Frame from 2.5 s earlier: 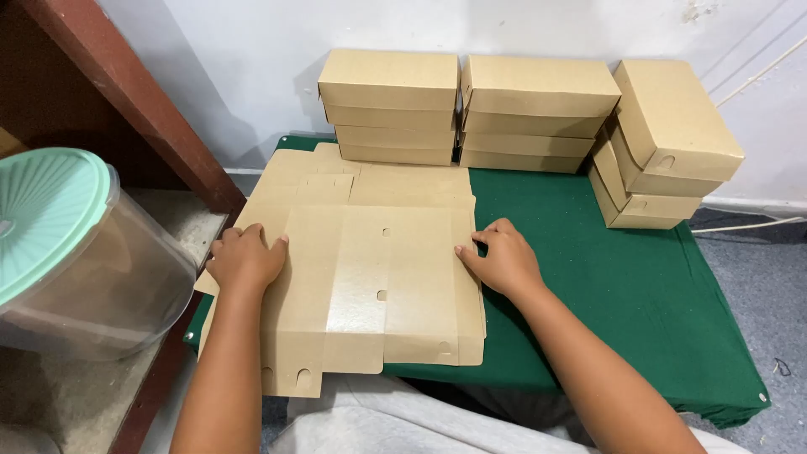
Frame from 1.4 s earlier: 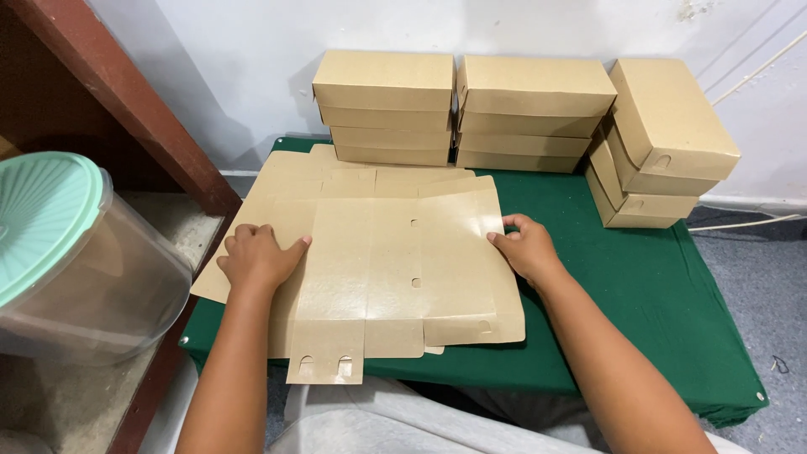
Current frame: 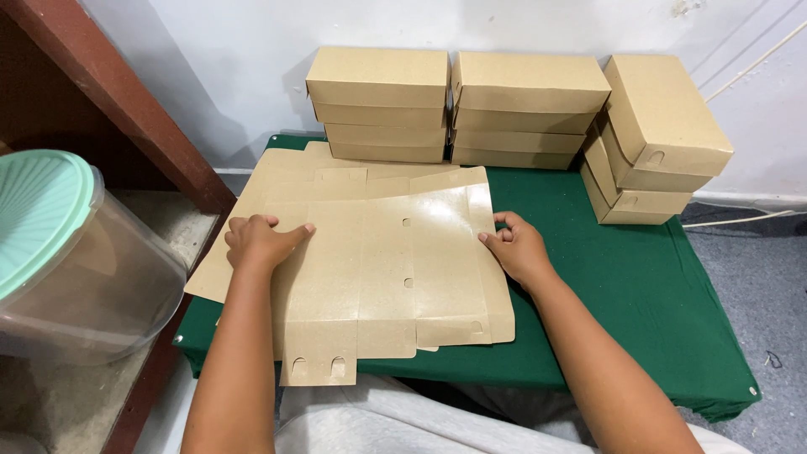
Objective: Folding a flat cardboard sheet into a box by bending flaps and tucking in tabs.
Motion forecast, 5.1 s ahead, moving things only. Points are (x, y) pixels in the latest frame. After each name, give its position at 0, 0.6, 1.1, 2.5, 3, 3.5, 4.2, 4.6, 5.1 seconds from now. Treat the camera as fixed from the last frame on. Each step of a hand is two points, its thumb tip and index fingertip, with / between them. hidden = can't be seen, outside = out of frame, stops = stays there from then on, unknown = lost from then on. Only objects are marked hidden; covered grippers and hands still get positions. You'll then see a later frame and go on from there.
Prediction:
brown die-cut cardboard box sheet: (386, 261) (402, 241) (392, 241) (410, 246) (413, 241) (409, 257) (401, 230) (422, 148) (458, 180)
left hand: (310, 228)/(272, 222) (303, 207)/(270, 203) (272, 212)/(259, 194) (276, 246)/(308, 234) (275, 238)/(302, 219) (282, 243)/(304, 222) (283, 227)/(287, 200) (286, 160)/(280, 167) (328, 155)/(320, 152)
right hand: (488, 238)/(490, 222) (508, 219)/(510, 207) (511, 216)/(514, 203) (543, 251)/(508, 246) (536, 241)/(518, 226) (542, 250)/(521, 231) (523, 245)/(506, 224) (577, 181)/(570, 198) (605, 179)/(600, 170)

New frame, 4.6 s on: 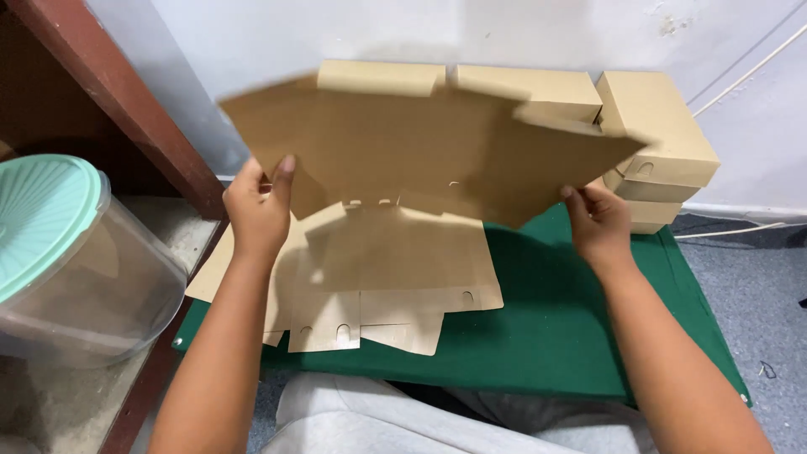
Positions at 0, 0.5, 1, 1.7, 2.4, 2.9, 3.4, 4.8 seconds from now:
brown die-cut cardboard box sheet: (422, 154) (457, 185) (455, 249) (447, 251) (448, 253) (451, 250) (447, 259) (481, 279)
left hand: (292, 164)/(285, 171) (332, 159)/(324, 157) (361, 224)/(343, 197) (443, 276)/(426, 237) (463, 283)/(450, 251) (342, 222)/(332, 206) (344, 270)/(349, 251) (411, 241)/(400, 234)
right hand: (571, 188)/(565, 203) (598, 185)/(594, 177) (559, 241)/(567, 216) (511, 264)/(514, 237) (508, 269)/(511, 241) (469, 347)/(456, 286) (526, 309)/(499, 311) (581, 252)/(557, 248)

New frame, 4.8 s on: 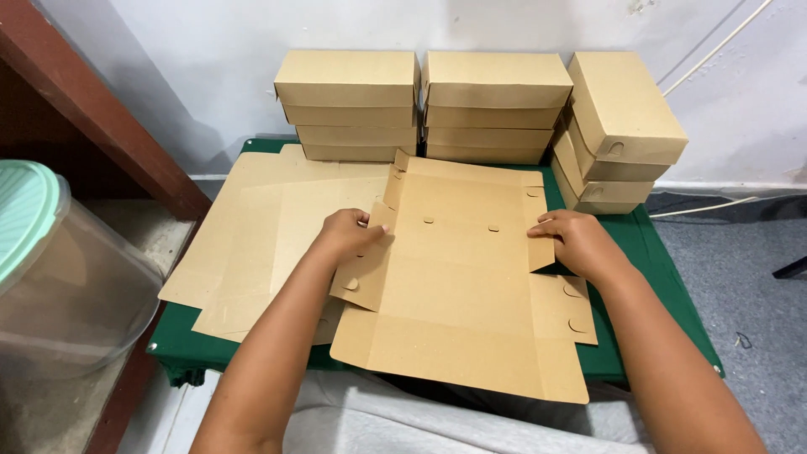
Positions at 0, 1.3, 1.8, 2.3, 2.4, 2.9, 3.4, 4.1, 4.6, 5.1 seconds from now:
brown die-cut cardboard box sheet: (458, 267) (440, 195) (436, 193) (438, 187) (438, 188) (432, 191) (435, 186) (432, 193) (430, 188) (424, 189)
left hand: (386, 232)/(375, 226) (385, 192)/(373, 155) (509, 231)/(490, 203) (502, 217)/(491, 195) (508, 221)/(504, 198) (507, 221)/(505, 199) (529, 224)/(507, 227) (498, 213)/(505, 214) (493, 209)/(498, 211) (481, 205)/(485, 204)
right hand: (555, 235)/(531, 233) (533, 214)/(548, 184) (546, 208)/(547, 186) (544, 195)/(539, 176) (540, 195)/(535, 178) (546, 190)/(534, 180) (517, 209)/(515, 193) (515, 213)/(519, 220) (509, 241)/(520, 245) (533, 231)/(527, 236)

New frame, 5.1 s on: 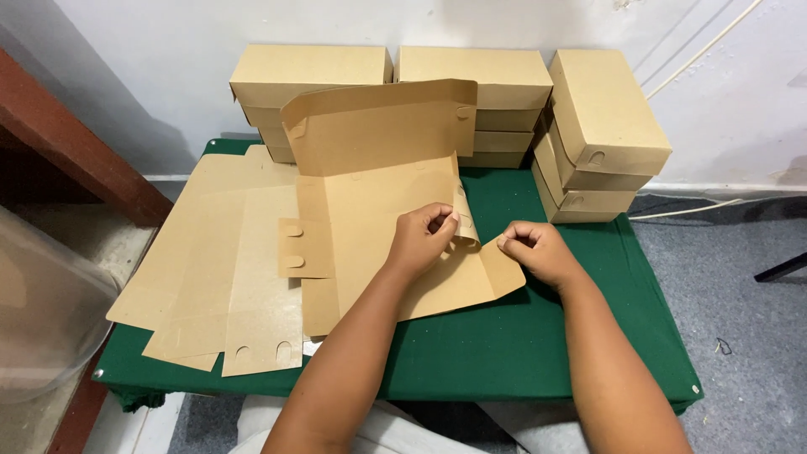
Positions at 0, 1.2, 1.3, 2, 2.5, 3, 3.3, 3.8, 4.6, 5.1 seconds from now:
brown die-cut cardboard box sheet: (391, 202) (391, 196) (391, 195) (393, 191) (388, 189) (388, 190) (387, 190) (388, 188) (387, 183) (387, 179)
left hand: (451, 221)/(456, 219) (470, 237)/(461, 244) (469, 239)/(460, 245) (472, 240)/(462, 252) (468, 230)/(466, 243) (463, 225)/(461, 231) stops
right hand: (507, 248)/(500, 254) (516, 234)/(510, 235) (516, 237)/(510, 239) (514, 238)/(507, 243) (490, 233)/(488, 238) (490, 229)/(478, 231) (486, 233)/(475, 228) (485, 235)/(480, 231) stops

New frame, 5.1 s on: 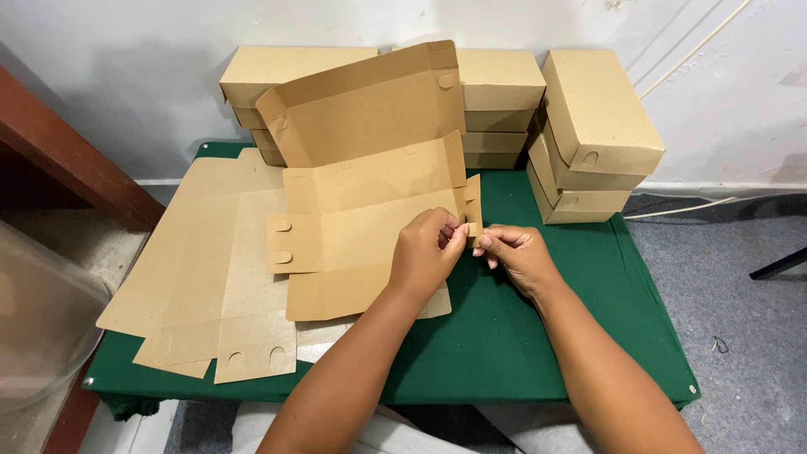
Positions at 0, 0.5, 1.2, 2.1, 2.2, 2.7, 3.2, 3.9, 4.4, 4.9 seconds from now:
brown die-cut cardboard box sheet: (380, 182) (383, 178) (384, 177) (380, 179) (381, 178) (382, 180) (383, 181) (382, 189) (402, 222) (393, 236)
left hand: (462, 228)/(455, 230) (473, 237)/(466, 226) (476, 241)/(470, 222) (473, 243)/(467, 220) (474, 245)/(468, 222) (486, 266)/(481, 226) (488, 259)/(479, 225) (450, 287)/(480, 244) (391, 347)/(452, 333) (412, 372)/(462, 340)
right hand: (479, 237)/(474, 235) (489, 231)/(484, 226) (488, 229)/(483, 223) (482, 230)/(477, 226) (482, 231)/(476, 225) (503, 216)/(494, 201) (490, 222)/(485, 205) (509, 216)/(491, 203) (517, 214)/(508, 188) (494, 227)/(484, 214)

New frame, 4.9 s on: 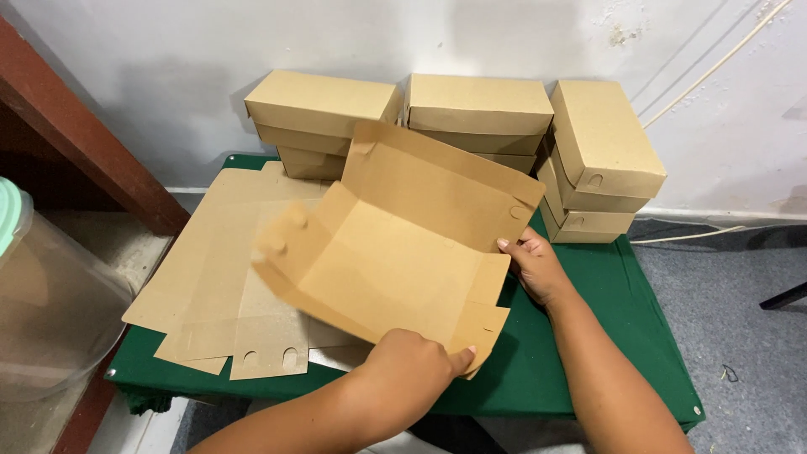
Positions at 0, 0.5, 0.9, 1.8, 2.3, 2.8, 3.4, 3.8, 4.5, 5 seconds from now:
brown die-cut cardboard box sheet: (406, 246) (410, 234) (403, 247) (419, 174) (406, 179) (413, 177) (407, 213) (404, 237) (397, 243) (380, 243)
left hand: (419, 376)/(469, 348) (407, 344)/(458, 322) (410, 373)/(461, 347) (448, 270)/(436, 213) (471, 263)/(448, 214) (486, 261)/(471, 214) (483, 268)/(462, 230) (459, 274)/(439, 256) (432, 272)/(415, 261) (420, 299)/(405, 250)
right hand: (502, 241)/(493, 229) (509, 235)/(504, 226) (499, 246)/(491, 234) (501, 241)/(502, 222) (505, 248)/(513, 226) (521, 234)/(525, 212) (523, 244)/(527, 225) (506, 249)/(508, 250) (503, 279)/(486, 249) (456, 302)/(436, 241)

